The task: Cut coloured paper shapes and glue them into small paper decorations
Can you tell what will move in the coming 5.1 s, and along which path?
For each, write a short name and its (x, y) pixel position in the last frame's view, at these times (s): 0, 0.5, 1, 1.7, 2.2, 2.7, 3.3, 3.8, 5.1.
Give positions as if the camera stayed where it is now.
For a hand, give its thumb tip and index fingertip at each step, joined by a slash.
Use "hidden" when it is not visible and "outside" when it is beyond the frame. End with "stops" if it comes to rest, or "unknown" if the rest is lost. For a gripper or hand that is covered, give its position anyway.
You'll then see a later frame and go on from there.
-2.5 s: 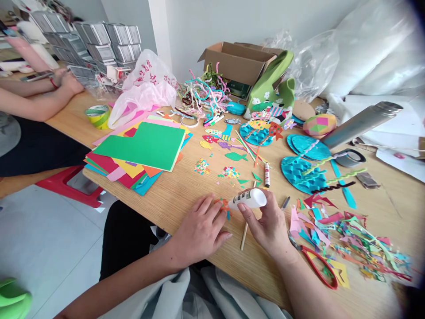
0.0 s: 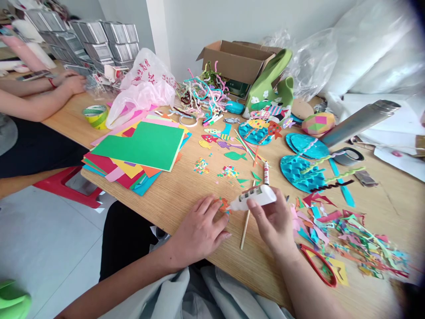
white glue bottle: (254, 198) (269, 186) (266, 184) stops
orange paper fish: (222, 205) (222, 205) (222, 205) (222, 205) (222, 205) (212, 227) (212, 244) (236, 209) (237, 184)
small blue paper piece: (228, 214) (228, 214) (228, 214) (228, 214) (219, 244) (233, 246) (250, 200) (237, 186) (248, 182)
left hand: (230, 235)/(228, 218) (229, 234)/(229, 214) (227, 231)/(228, 216) (213, 221)/(223, 209) (210, 227)/(218, 216) (208, 263)/(207, 236) (199, 248)/(206, 253) (223, 225)/(235, 221) (240, 173)/(239, 175)
right hand: (249, 200)/(256, 194) (263, 188)/(277, 186) (263, 187)/(265, 183) (215, 255)/(225, 232) (221, 270)/(218, 252) (241, 259)/(233, 257) (256, 208)/(252, 207) (242, 184)/(241, 192) (257, 188)/(253, 183)

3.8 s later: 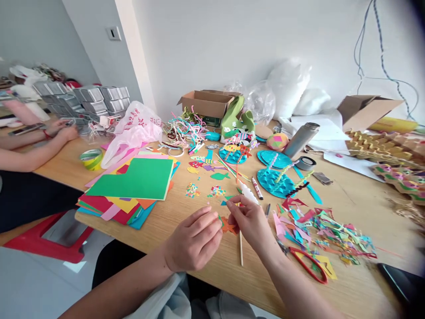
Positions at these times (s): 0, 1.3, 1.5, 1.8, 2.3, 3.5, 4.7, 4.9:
orange paper fish: (228, 225) (225, 201) (224, 201) (223, 200) (226, 206) (223, 202) stops
small blue paper piece: (224, 203) (234, 197) (233, 198) (232, 200) (230, 202) (228, 201) stops
left hand: (216, 239)/(225, 233) (222, 191)/(222, 193) (223, 192)/(222, 194) (222, 191)/(221, 194) (226, 196)/(230, 198) (224, 196)/(221, 202) (226, 198)/(224, 205) (226, 198)/(225, 204)
right hand: (224, 200)/(227, 207) (238, 201)/(234, 198) (236, 204)/(229, 199) (235, 203)/(230, 199) (233, 196)/(233, 207) (231, 199)/(230, 205) stops

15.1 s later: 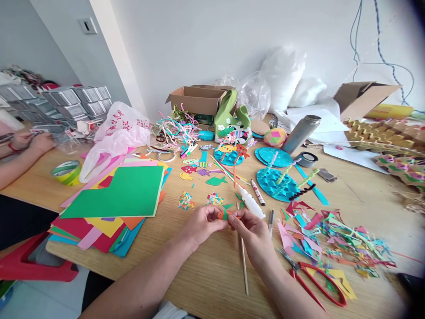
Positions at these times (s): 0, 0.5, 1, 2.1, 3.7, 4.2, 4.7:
orange paper fish: (226, 216) (235, 205) (228, 214) (221, 212) (217, 206) (211, 203) (224, 212)
small blue paper piece: (226, 215) (239, 203) hidden (225, 219) hidden hidden hidden
red-handled scissors: (308, 277) (308, 277) (308, 277) (308, 277) (307, 294) (298, 224) (241, 215)
left hand: (232, 222)/(226, 220) (218, 202)/(215, 207) (229, 215)/(224, 210) (225, 221)/(223, 219) (221, 210)/(216, 207) (216, 205)/(211, 201) (214, 212)/(224, 211)
right hand: (229, 215)/(230, 218) (243, 205)/(243, 210) (227, 216)/(228, 221) (224, 217)/(226, 223) (320, 305)/(304, 288) (295, 231)/(285, 220) (234, 208)/(235, 214)

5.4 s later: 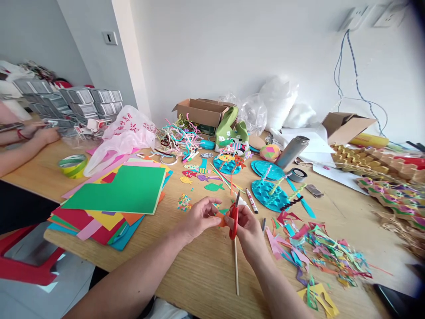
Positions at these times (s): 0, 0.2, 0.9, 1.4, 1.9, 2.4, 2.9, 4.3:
orange paper fish: (221, 219) (221, 217) (208, 201) (208, 201) (208, 202) (208, 202) hidden (208, 202)
red-handled scissors: (234, 217) (234, 216) (212, 230) stops
left hand: (222, 219)/(222, 204) (223, 218)/(221, 204) (209, 203)/(204, 195) (211, 206)/(207, 198) stops
right hand: (223, 217)/(232, 215) (225, 212)/(229, 213) (208, 222)/(211, 235) (210, 220)/(211, 233) stops

